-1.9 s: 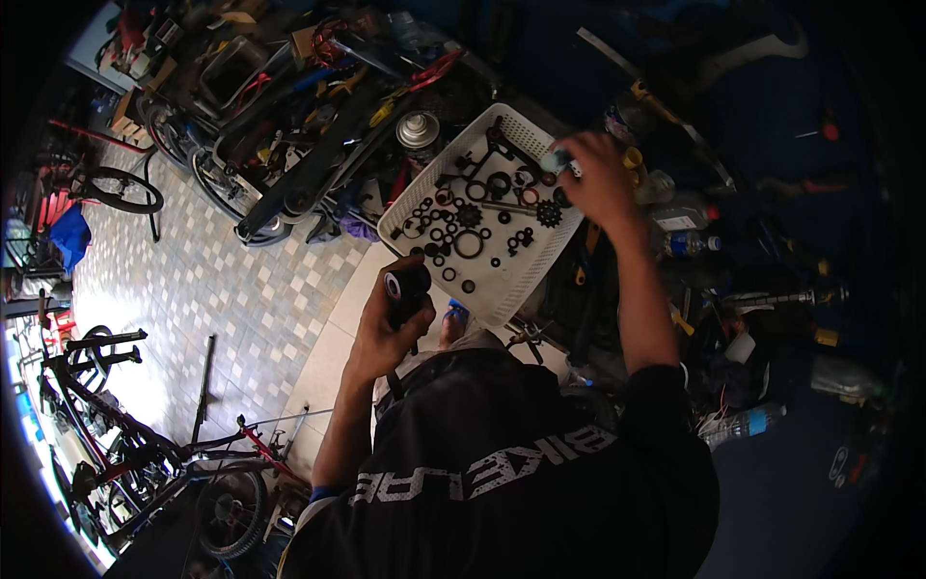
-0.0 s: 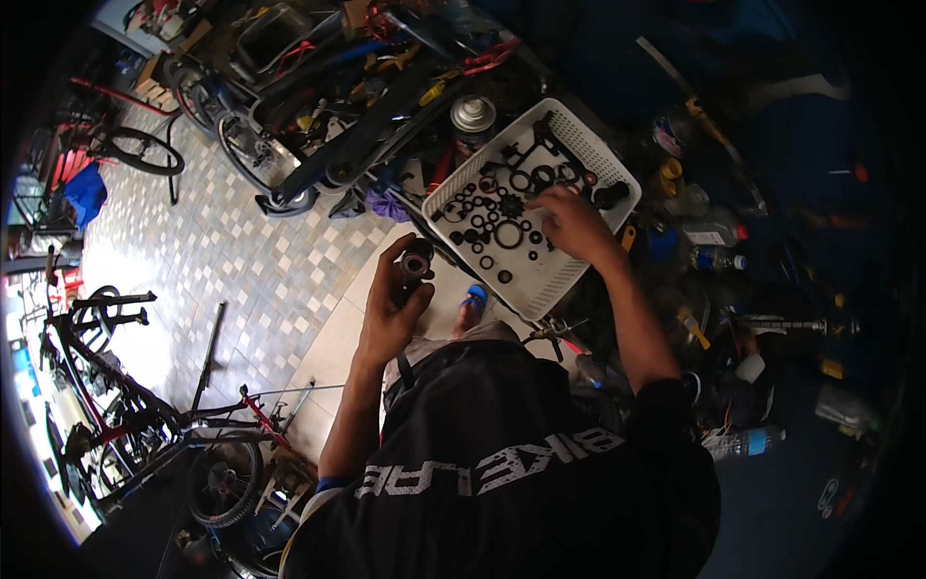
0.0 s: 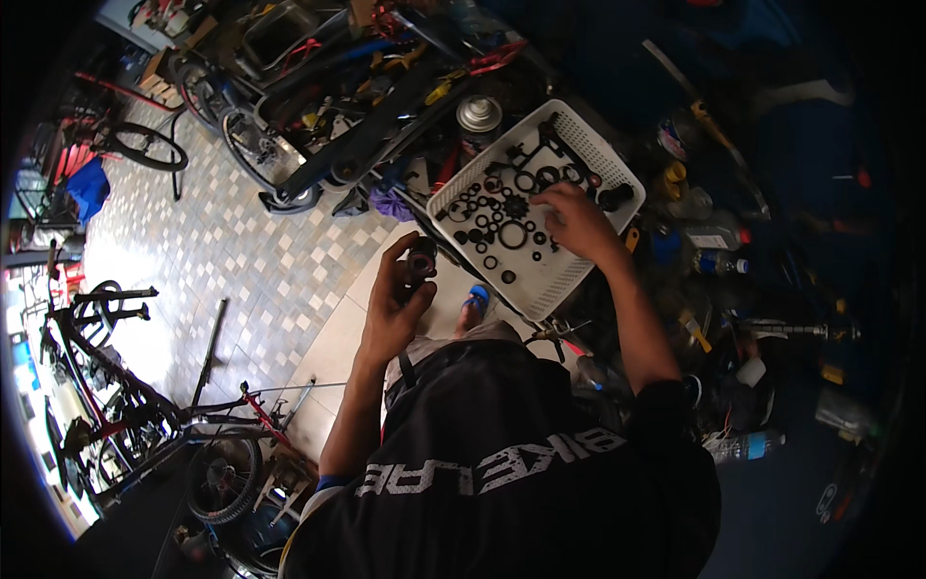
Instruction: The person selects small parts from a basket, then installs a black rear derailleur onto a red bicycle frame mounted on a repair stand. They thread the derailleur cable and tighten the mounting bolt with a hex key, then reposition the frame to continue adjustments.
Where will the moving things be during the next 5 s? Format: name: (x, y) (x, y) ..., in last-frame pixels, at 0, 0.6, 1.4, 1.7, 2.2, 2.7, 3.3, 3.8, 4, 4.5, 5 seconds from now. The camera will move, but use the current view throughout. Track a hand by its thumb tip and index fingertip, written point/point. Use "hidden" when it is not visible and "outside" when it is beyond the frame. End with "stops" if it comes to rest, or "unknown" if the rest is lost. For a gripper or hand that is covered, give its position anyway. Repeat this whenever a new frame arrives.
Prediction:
black forked suspension link: (418, 263) (398, 268) (357, 286) (340, 290) (348, 284) (384, 270) (406, 267) (392, 276) (388, 281) (389, 298) (386, 296)
left hand: (428, 289)/(415, 237) (402, 288)/(374, 254) (377, 311)/(342, 269) (356, 313)/(333, 276) (357, 305)/(346, 271) (376, 272)/(390, 242) (412, 285)/(402, 237) (405, 291)/(392, 253) (400, 286)/(387, 264) (383, 272)/(386, 275) (363, 267)/(389, 263)
right hand: (548, 217)/(536, 201) (468, 234)/(448, 197) (380, 293)/(347, 251) (355, 299)/(334, 253) (355, 298)/(347, 235) (441, 280)/(435, 243) (617, 184)/(616, 171) (565, 200)/(567, 192) (558, 213)/(560, 207) (531, 210)/(537, 204) (487, 215)/(488, 203)

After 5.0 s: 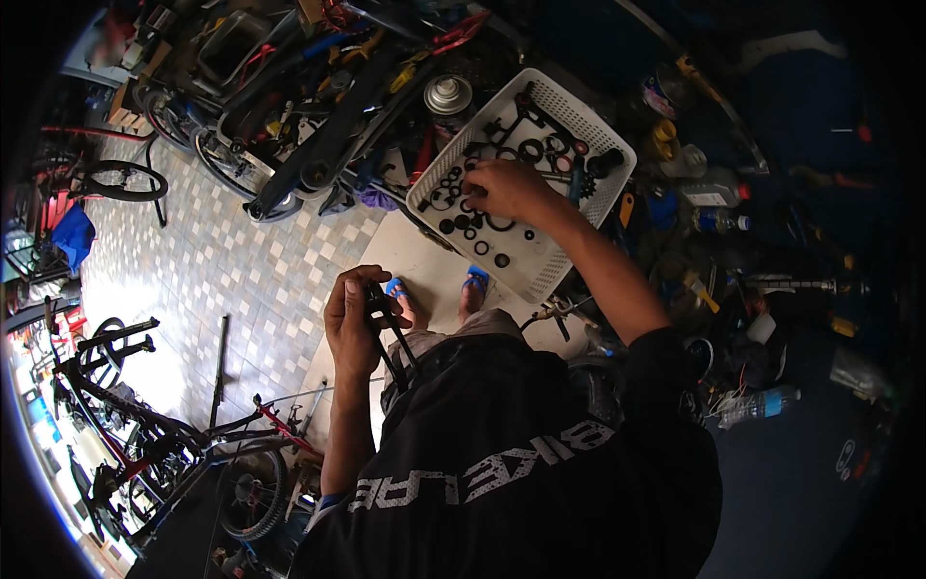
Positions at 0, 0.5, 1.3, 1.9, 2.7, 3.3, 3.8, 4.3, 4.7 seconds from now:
black forked suspension link: (378, 305) (377, 304) (396, 297) (428, 251) (363, 288) (361, 301) (392, 297) (399, 297) (403, 294)
small black ring spacer: (482, 248) (482, 248) (479, 247) (452, 223) hidden hidden hidden hidden hidden
small black ring spacer: (502, 261) (502, 261) (502, 261) (502, 261) (521, 241) hidden hidden hidden hidden
left hand: (349, 279)/(376, 270) (352, 277)/(377, 270) (385, 272)/(398, 264) (451, 239)/(445, 227) (332, 254)/(349, 253) (344, 270)/(361, 272) (380, 271)/(390, 275) (386, 268)/(396, 272) unknown
right hand: (473, 203)/(472, 190) (481, 199)/(481, 186) (479, 252)/(483, 236) (461, 224)/(454, 194) (519, 252)/(513, 231) (581, 174)/(570, 181) (557, 173)/(550, 167) (489, 204)/(482, 187) (471, 211)/(469, 196)

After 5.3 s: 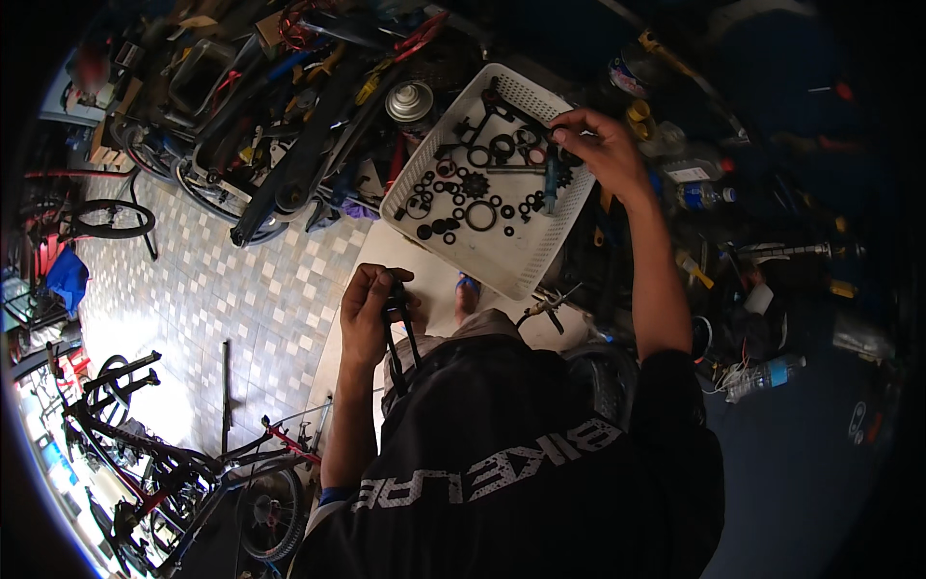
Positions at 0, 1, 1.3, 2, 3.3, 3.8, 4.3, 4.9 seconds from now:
black forked suspension link: (396, 300) (397, 302) (405, 281) (313, 321) (257, 528) (251, 534) (217, 508) (224, 480)
left hand: (382, 276)/(393, 277) (383, 272)/(393, 276) (386, 248)/(403, 249) (229, 317)/(250, 309) (257, 542)/(247, 514) (252, 533)/(249, 530) (224, 514)/(217, 510) (232, 473)/(233, 467)
right hand: (555, 135)/(551, 126) (541, 186)/(533, 153) (548, 189)/(537, 178) (324, 349)/(339, 357) (258, 527)/(282, 531) (244, 537)/(251, 526) (221, 513)/(222, 503) (215, 482)/(224, 473)

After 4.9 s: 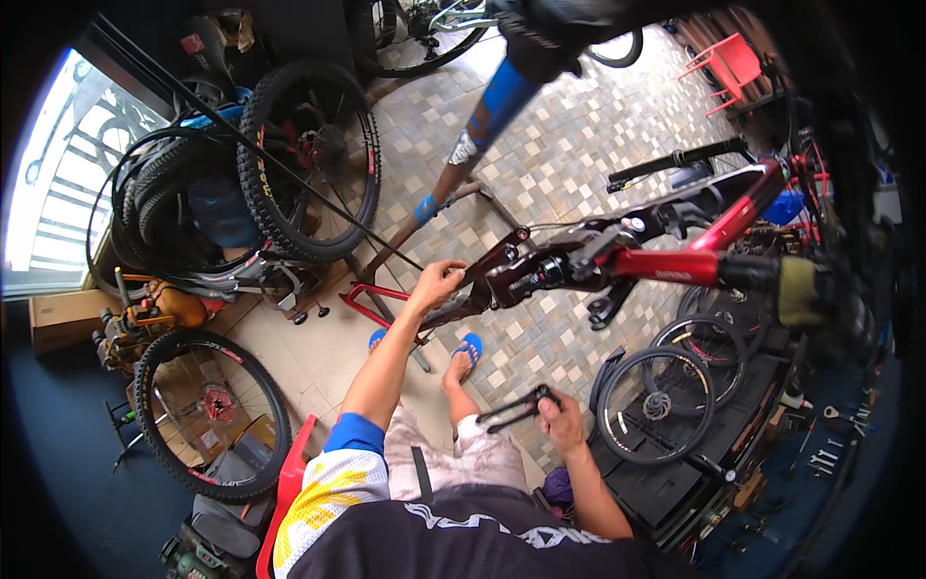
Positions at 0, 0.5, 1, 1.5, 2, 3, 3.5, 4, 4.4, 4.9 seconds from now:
black forked suspension link: (524, 405) (472, 419) (473, 410) (501, 396) (479, 375) (452, 365) (460, 355) (451, 355) (443, 355) (452, 353)
red bicycle rear swingarm frame: (441, 308) (469, 313) (453, 316) (434, 316) (437, 321) (463, 341) (466, 341) (456, 336) (436, 349) (436, 365)
left hand: (466, 278)/(465, 268) (495, 282)/(495, 269) (487, 280)/(485, 270) (479, 283)/(478, 278) (487, 282)/(491, 267) (494, 288)/(490, 285) (494, 296)/(487, 288) (489, 297)/(481, 289) (451, 297)/(442, 292) (315, 318)/(319, 335)
right hand: (539, 400)/(529, 406) (490, 416)/(482, 421) (493, 412)/(482, 413) (533, 393)/(510, 394) (496, 376)/(488, 375) (458, 342)/(456, 349) (457, 339)/(458, 342) (444, 327)/(437, 326) (457, 322)/(445, 316) (460, 321)/(450, 318)

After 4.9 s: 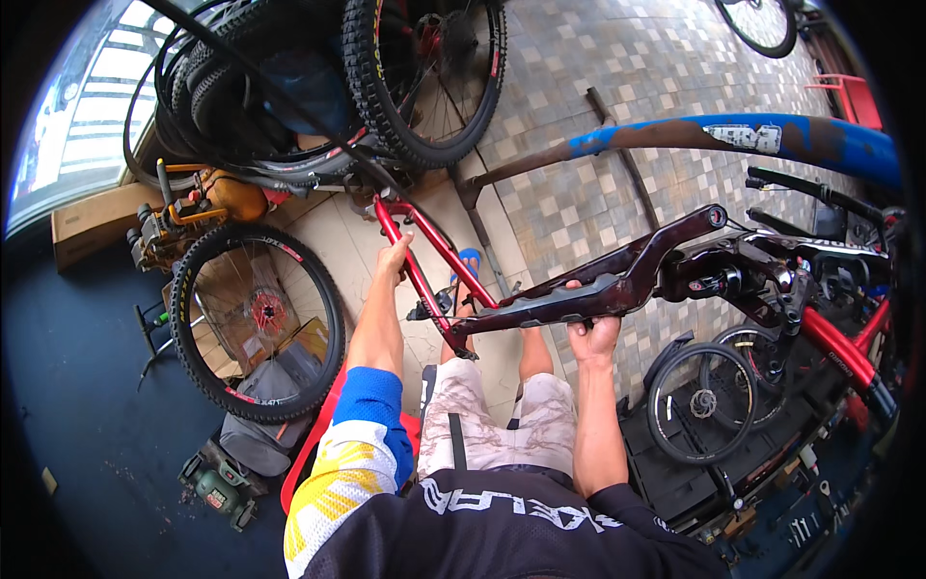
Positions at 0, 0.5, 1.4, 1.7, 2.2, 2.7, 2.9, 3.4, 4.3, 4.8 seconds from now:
black forked suspension link: (586, 324) (589, 334) (569, 344) (631, 314) (658, 293) (680, 305) (692, 313) (734, 334) (693, 321) (586, 304)
red bicycle rear swingarm frame: (528, 307) (511, 320) (491, 361) (516, 309) (494, 240) (513, 216) (508, 208) (523, 264) (529, 383) (513, 345)
left hand: (409, 232)/(409, 252) (337, 278)/(340, 283) (176, 355)/(160, 355) (222, 268)/(196, 271) (253, 129)/(240, 120) (284, 89)/(266, 77) (272, 89)/(246, 85) (206, 229)/(178, 228) (355, 490)/(330, 471) (367, 459)/(346, 451)
right hand: (605, 290)/(595, 283) (616, 297)/(604, 287) (598, 311)/(596, 311) (631, 299)/(621, 304) (654, 277)/(646, 272) (689, 284)/(680, 284) (703, 289)/(693, 290) (743, 309)/(738, 313) (685, 304)/(683, 305) (600, 295)/(583, 282)

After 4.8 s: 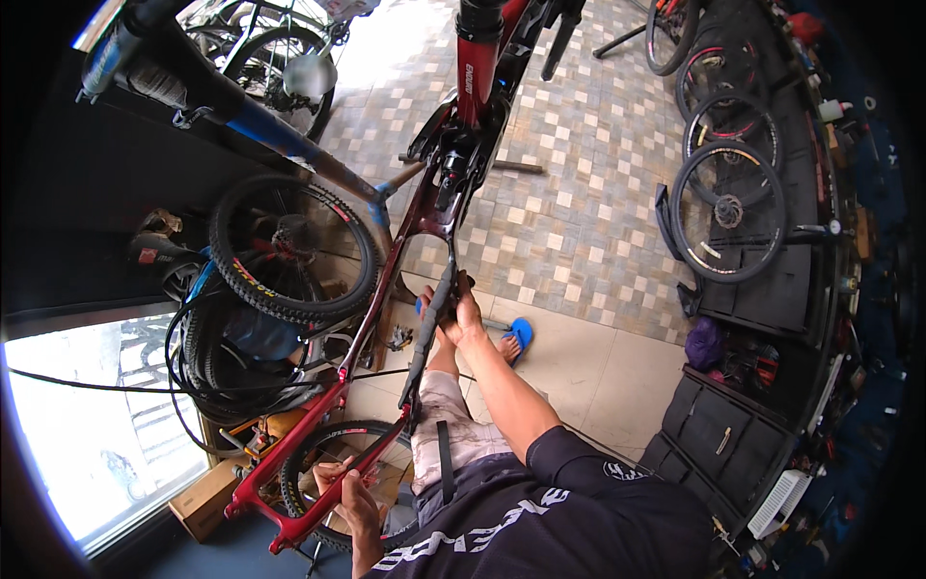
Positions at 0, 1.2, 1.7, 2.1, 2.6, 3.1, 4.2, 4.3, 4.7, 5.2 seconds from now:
black forked suspension link: (463, 285) (464, 284) (496, 261) (522, 262) (503, 260) (460, 246) (461, 222) (471, 227) (451, 230) (447, 218)
red bicycle rear swingarm frame: (401, 355) (423, 321) (419, 320) (422, 328) stops
left hand: (352, 472)/(341, 474) (434, 183)/(419, 163) (437, 187)/(427, 176) (436, 192)/(424, 168) (434, 192)/(424, 176) (429, 196)/(427, 180) (450, 205)/(436, 196) (456, 209)/(439, 193) (437, 201)/(429, 182) (464, 219)/(439, 194)
right hand: (463, 271)/(445, 277) (462, 271)/(446, 278) (515, 257)/(486, 262) (530, 275)/(507, 275) (501, 262)/(498, 280) (456, 222)/(454, 242) (453, 223)/(449, 237) (463, 231)/(457, 248) (447, 244)/(458, 255) (448, 241)/(461, 245)

